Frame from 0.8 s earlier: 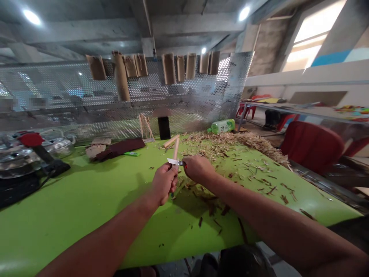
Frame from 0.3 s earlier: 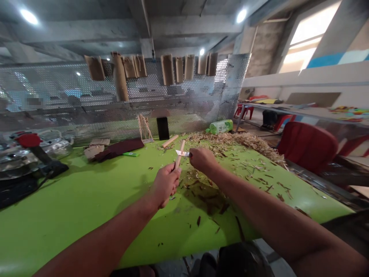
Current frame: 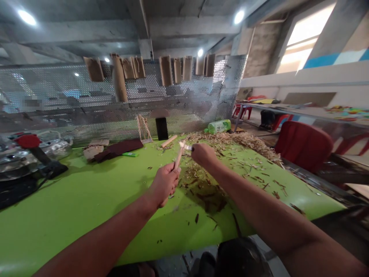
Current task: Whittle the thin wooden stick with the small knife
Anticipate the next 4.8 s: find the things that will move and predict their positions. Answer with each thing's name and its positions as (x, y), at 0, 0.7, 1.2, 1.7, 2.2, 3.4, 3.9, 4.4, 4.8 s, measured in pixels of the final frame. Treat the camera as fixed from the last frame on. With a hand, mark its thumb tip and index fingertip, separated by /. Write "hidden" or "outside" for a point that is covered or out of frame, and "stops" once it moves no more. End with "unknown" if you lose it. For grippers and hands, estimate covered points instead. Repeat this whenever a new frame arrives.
thin wooden stick: (177, 164) (175, 164) (177, 164) (177, 161) (176, 161) (173, 161) (177, 164) (184, 169) (170, 162)
small knife: (189, 148) (187, 153) (185, 154) (206, 143) (194, 150) (181, 156) (185, 156) (193, 145) (186, 155)
left hand: (185, 173)/(186, 172) (181, 170)/(181, 168) (182, 171)/(183, 169) (182, 170)/(182, 163) (182, 171)/(177, 163) (178, 166)/(177, 172) (181, 170)/(182, 172) (188, 177)/(189, 178) (175, 166)/(175, 168)
right hand: (199, 150)/(199, 151) (190, 155)/(190, 157) (189, 155)/(189, 157) (201, 147)/(199, 148) (187, 154)/(184, 154) (186, 160)/(185, 161) (190, 158)/(189, 161) (198, 152)/(196, 155) (190, 157)/(189, 159)

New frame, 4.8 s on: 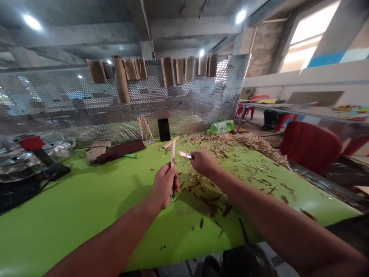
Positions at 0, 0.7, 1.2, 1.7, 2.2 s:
thin wooden stick: (172, 164) (192, 172) (175, 163) (178, 168) (177, 164)
small knife: (189, 156) (204, 144) (177, 166) (189, 151) (191, 153)
left hand: (177, 168)/(178, 170) (192, 179)/(193, 179) (178, 170)/(177, 175) (186, 175)/(187, 179) (180, 171)/(182, 173)
right hand: (192, 158)/(191, 160) (205, 149)/(205, 151) (184, 166)/(184, 170) (197, 154)/(196, 156) (192, 155)/(192, 157)

